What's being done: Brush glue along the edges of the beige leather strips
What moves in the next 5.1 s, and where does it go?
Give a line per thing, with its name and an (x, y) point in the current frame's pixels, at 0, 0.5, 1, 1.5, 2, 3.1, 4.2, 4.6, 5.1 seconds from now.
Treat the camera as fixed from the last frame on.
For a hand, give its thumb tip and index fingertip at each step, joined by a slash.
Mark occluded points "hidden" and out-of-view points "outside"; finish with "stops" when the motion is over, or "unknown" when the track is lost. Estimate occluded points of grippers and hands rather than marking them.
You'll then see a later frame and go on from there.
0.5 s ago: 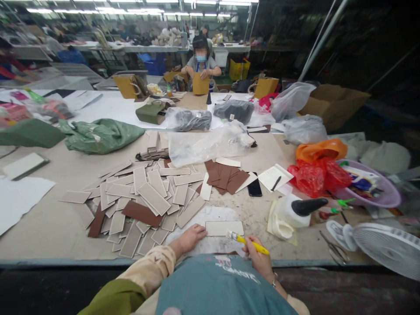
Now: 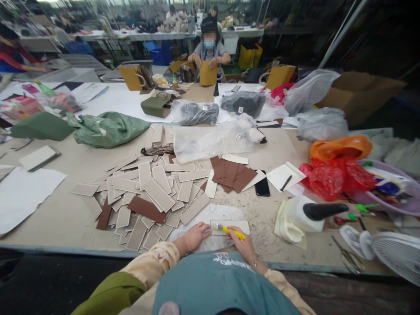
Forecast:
yellow-handled glue brush: (231, 231) (228, 229) (237, 232) (259, 238) (234, 235) (231, 234) (265, 240) (241, 244) (256, 236)
right hand: (231, 230)/(227, 229) (227, 229)/(224, 228) (236, 232)/(231, 230) (257, 237)/(253, 234) (234, 235)/(229, 233) (230, 235)/(226, 232) (262, 240)/(257, 235) (239, 244)/(234, 237) (252, 235)/(248, 232)

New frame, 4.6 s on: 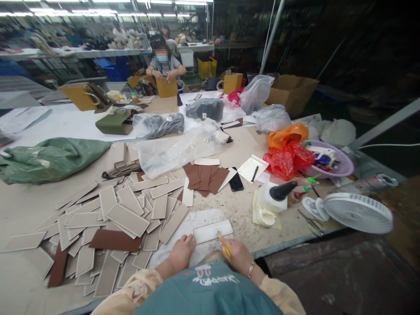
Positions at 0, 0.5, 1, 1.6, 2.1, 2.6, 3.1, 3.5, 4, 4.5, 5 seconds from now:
yellow-handled glue brush: (224, 245) (237, 232) (242, 231) (254, 242) (246, 242) (235, 230) (241, 226) (237, 224) stops
beige rectangular insert strip: (174, 224) (174, 224) (174, 224) (176, 218) (176, 217) (213, 238) (216, 235) (213, 233) stops
left hand: (189, 258)/(196, 244) (189, 259)/(197, 244) (190, 260)/(196, 246) (173, 230)/(174, 218) (174, 230)/(174, 219) (202, 249)/(206, 238) (192, 246)/(197, 244) (193, 246)/(196, 249) stops
right hand: (223, 246)/(218, 240) (233, 232)/(230, 230) (240, 232)/(239, 229) (250, 252)/(248, 244) (244, 251)/(239, 244) (227, 236)/(228, 239) (234, 231)/(235, 234) (231, 228)/(231, 231) stops

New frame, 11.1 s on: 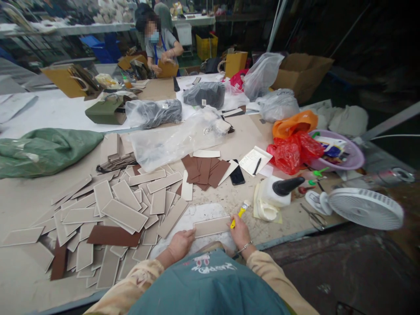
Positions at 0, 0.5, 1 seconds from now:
yellow-handled glue brush: (239, 215) (215, 227) (231, 225)
right hand: (231, 224)/(230, 221) (216, 242)/(211, 239) (227, 238)/(225, 234)

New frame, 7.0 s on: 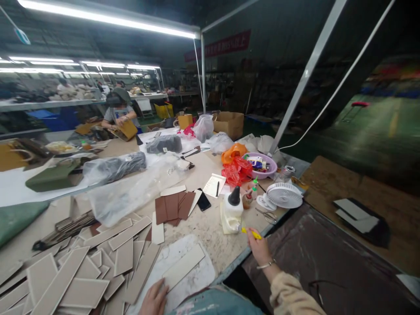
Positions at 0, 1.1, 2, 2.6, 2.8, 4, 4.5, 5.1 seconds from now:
yellow-handled glue brush: (253, 234) (254, 230) (199, 260) (179, 271) (180, 270) (206, 250) (181, 272) (204, 257)
left hand: (165, 295)/(168, 287) (161, 307)/(171, 291) (162, 306)/(170, 291) (165, 307)/(171, 291) (167, 307)/(171, 291) (165, 312)/(171, 292) stops
right hand: (249, 230)/(246, 230) (251, 225)/(252, 231) (198, 258)/(198, 259) (177, 270)/(178, 273) (176, 269)/(177, 272) (202, 249)/(204, 249) (179, 272)/(180, 275) (201, 257)/(202, 258)

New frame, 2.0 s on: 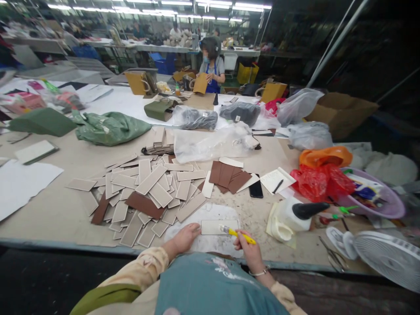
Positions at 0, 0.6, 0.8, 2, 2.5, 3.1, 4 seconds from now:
yellow-handled glue brush: (238, 234) (218, 228) (219, 227) (246, 230) (219, 230) (241, 234) (254, 236)
right hand: (239, 233)/(236, 232) (218, 226)/(215, 228) (217, 225)/(215, 226) (244, 228)/(242, 228) (218, 229)/(216, 230) (240, 232)/(237, 233) (252, 233)/(250, 233)

